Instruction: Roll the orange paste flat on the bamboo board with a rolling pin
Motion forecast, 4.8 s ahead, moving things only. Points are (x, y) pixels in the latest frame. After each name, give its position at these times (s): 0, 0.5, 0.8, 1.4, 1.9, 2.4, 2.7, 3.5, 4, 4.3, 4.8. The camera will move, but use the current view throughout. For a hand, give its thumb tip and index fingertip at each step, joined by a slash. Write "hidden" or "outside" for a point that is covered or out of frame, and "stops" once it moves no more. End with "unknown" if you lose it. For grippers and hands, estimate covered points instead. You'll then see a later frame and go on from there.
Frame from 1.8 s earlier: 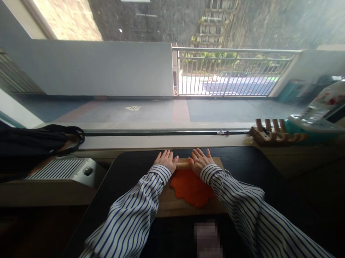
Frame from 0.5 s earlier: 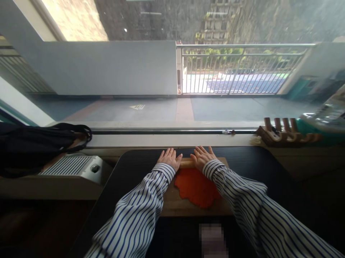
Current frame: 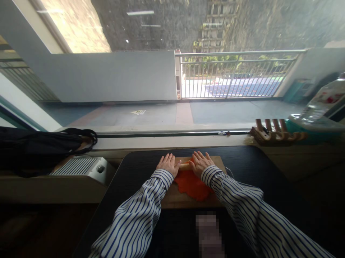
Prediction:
wooden rolling pin: (185, 167) (185, 175) (188, 174) (195, 169) (193, 162) (194, 163) (194, 162) (194, 165) (196, 174) (196, 174) (197, 167)
left hand: (180, 161)/(174, 156) (175, 179)/(175, 169) (177, 177)/(180, 170) (191, 165)/(185, 156) (188, 149)/(183, 146) (190, 152)/(185, 149) (189, 151)/(185, 146) (191, 157)/(185, 152) (193, 178)/(184, 165) (194, 176)/(186, 163) (194, 157)/(187, 151)
right hand: (190, 161)/(193, 154) (195, 180)/(193, 169) (202, 178)/(196, 172) (202, 161)/(201, 158) (200, 146)/(199, 148) (199, 150)/(199, 151) (200, 149)/(200, 146) (199, 156)/(200, 151) (204, 178)/(206, 164) (204, 179)/(206, 165) (203, 160)/(204, 153)

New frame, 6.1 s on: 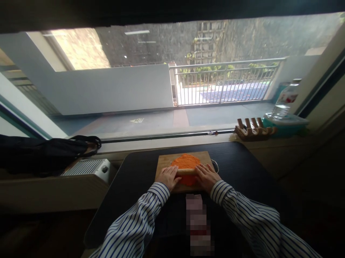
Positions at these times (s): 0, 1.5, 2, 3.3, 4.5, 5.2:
left hand: (180, 177)/(179, 167) (181, 160)/(178, 155) (182, 172)/(177, 162) (182, 166)/(177, 159) unknown
right hand: (197, 176)/(194, 167) (195, 158)/(193, 155) (196, 170)/(196, 162) (195, 165)/(195, 158) (195, 156)/(194, 150) (195, 164)/(194, 157)

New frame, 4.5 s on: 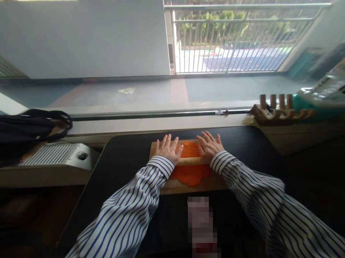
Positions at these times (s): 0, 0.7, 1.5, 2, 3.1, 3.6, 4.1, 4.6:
wooden rolling pin: (190, 161) (189, 166) (189, 161) (189, 168) (198, 162) (198, 159) (197, 153) (199, 160)
right hand: (199, 145)/(197, 136) (199, 156)/(198, 146) (199, 145)/(197, 136) (198, 158)/(197, 147) (214, 165)/(210, 157) (210, 150)/(207, 144) (207, 140)/(205, 134) (209, 152)/(208, 145)

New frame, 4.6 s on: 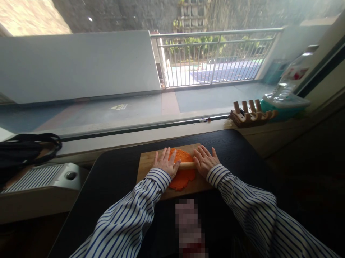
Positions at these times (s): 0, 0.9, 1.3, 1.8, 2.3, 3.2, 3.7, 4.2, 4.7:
right hand: (194, 157)/(194, 151) (194, 153)/(192, 147) (195, 161)/(194, 153) (193, 150)/(192, 144) (193, 149)/(192, 143) (194, 154)/(193, 147) (192, 146)/(192, 139) (193, 154)/(193, 147) (193, 155)/(193, 147)

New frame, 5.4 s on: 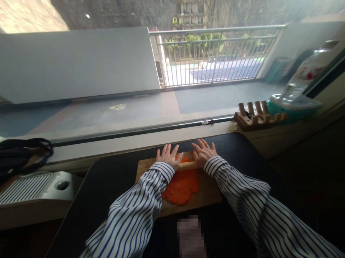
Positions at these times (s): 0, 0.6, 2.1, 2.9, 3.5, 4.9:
wooden rolling pin: (187, 166) (190, 174) (178, 191) (176, 186) (174, 184) (171, 180)
right hand: (194, 151)/(192, 144) (197, 168)/(196, 158) (186, 182)/(187, 173) (184, 173)/(184, 160) (182, 166)/(179, 156) (176, 158)/(174, 150)

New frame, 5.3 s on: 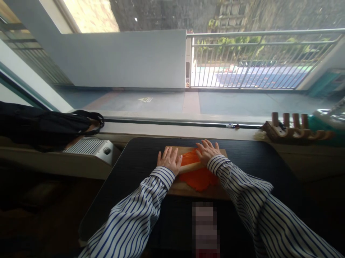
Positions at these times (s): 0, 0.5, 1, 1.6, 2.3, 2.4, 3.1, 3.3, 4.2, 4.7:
wooden rolling pin: (190, 168) (193, 174) (195, 176) (194, 171) (194, 169) (194, 171) (197, 186) (199, 186) (199, 180) (199, 177)
left hand: (181, 156)/(176, 148) (183, 165)/(181, 155) (185, 169)/(184, 157) (185, 163)/(183, 153) (186, 158)/(183, 147) (187, 162)/(184, 150) (179, 186)/(184, 179) (181, 186)/(185, 178) (181, 181)/(187, 174) (181, 179)/(187, 172)
right hand: (196, 150)/(196, 143) (202, 159)/(201, 151) (204, 165)/(204, 155) (203, 161)/(202, 152) (202, 155)/(201, 147) (202, 159)/(202, 150) (215, 189)/(211, 181) (217, 190)/(214, 183) (216, 184)/(212, 176) (217, 182)/(214, 177)

